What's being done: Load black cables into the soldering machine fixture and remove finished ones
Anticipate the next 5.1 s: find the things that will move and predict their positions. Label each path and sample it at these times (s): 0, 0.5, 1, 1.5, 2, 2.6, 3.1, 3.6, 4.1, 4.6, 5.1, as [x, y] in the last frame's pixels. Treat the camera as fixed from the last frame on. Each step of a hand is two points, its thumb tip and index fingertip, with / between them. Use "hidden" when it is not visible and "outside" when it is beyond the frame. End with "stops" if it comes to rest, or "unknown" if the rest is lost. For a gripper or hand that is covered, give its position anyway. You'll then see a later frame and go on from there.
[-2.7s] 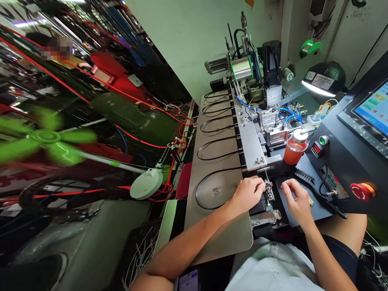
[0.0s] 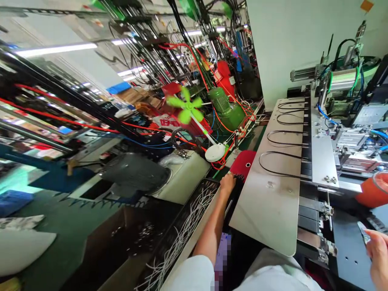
black cable: hidden hidden hidden [263, 197] [266, 198] [259, 191] [261, 188] [263, 183] [262, 179] [260, 181] [259, 180]
left hand: [236, 179]/[234, 177] [234, 178]/[233, 177] [236, 160]/[237, 161] [343, 213]/[338, 218] [361, 226]/[350, 234] [326, 200]/[323, 211] [325, 201]/[323, 210] [325, 202]/[325, 201] [323, 206]/[329, 208] [313, 201]/[316, 202] [312, 200]/[316, 202]

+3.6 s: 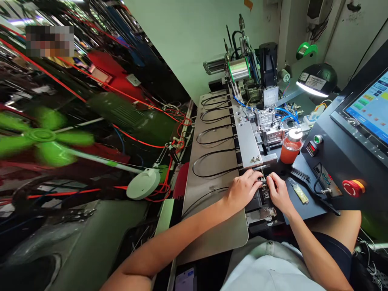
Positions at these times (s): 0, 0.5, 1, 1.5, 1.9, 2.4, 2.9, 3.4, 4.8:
black cable: [197, 200] [195, 195] [193, 199] [191, 199] [218, 183] [211, 186] [202, 190] [193, 193] [192, 195]
left hand: [261, 182]/[261, 180] [259, 187]/[265, 185] [251, 187]/[255, 186] [250, 186]/[255, 186] [216, 183]/[220, 184] unknown
right hand: [268, 178]/[270, 187] [272, 177]/[274, 187] [276, 186]/[270, 185] [284, 187]/[277, 185] [292, 191]/[287, 188] [286, 189]/[280, 189] [286, 191]/[280, 191] [276, 193]/[274, 195] [279, 182]/[278, 190]

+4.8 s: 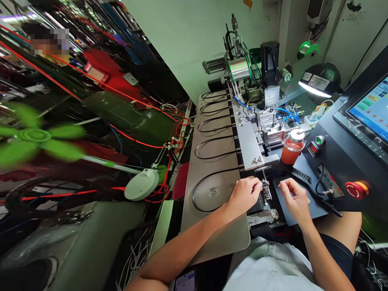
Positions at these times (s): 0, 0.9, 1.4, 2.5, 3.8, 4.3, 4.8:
black cable: [193, 196] [187, 194] [186, 193] [186, 195] [192, 172] stops
left hand: [260, 183]/[262, 191] [262, 187]/[266, 186] [257, 187]/[257, 187] [257, 187]/[255, 189] [166, 199]/[166, 203] [172, 209]/[173, 209] [170, 169]/[176, 166]
right hand: [281, 183]/[280, 191] [270, 179]/[273, 189] [275, 183]/[269, 183] [277, 188]/[270, 187] unknown

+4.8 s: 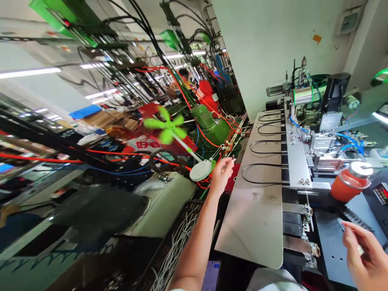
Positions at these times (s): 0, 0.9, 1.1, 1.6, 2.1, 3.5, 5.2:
black cable: hidden [245, 207] [242, 212] [239, 201] [239, 201] [240, 200] [240, 175]
left hand: [234, 163]/[237, 163] [319, 218]/[318, 225] [320, 216]/[318, 224] [303, 202]/[304, 212] [305, 203]/[305, 211] [297, 205]/[296, 206] [227, 148]/[228, 147]
right hand: [343, 232]/[341, 223] [327, 224]/[323, 231] [324, 221]/[321, 228] [332, 216]/[331, 227] [323, 210]/[321, 219] [319, 214]/[311, 209] [349, 226]/[340, 225]

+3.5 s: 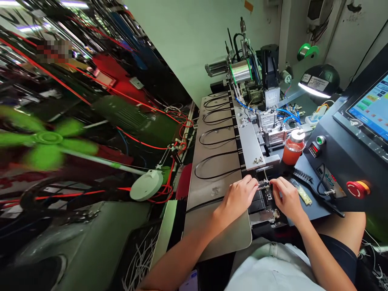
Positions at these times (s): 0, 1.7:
black cable: [193, 209] [175, 184]
left hand: [257, 186]/[256, 188] [134, 156]/[143, 153]
right hand: [275, 186]/[268, 185] [295, 188]/[289, 190]

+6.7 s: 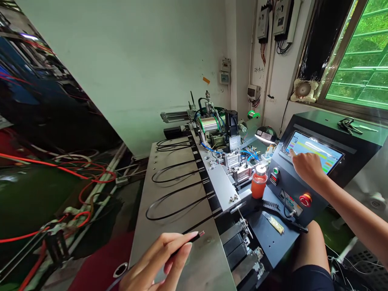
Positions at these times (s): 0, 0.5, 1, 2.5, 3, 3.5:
black cable: hidden hidden outside hidden hidden [192, 265]
right hand: [295, 160]/[292, 151] [292, 159]/[291, 150] [298, 168]/[294, 161] unknown

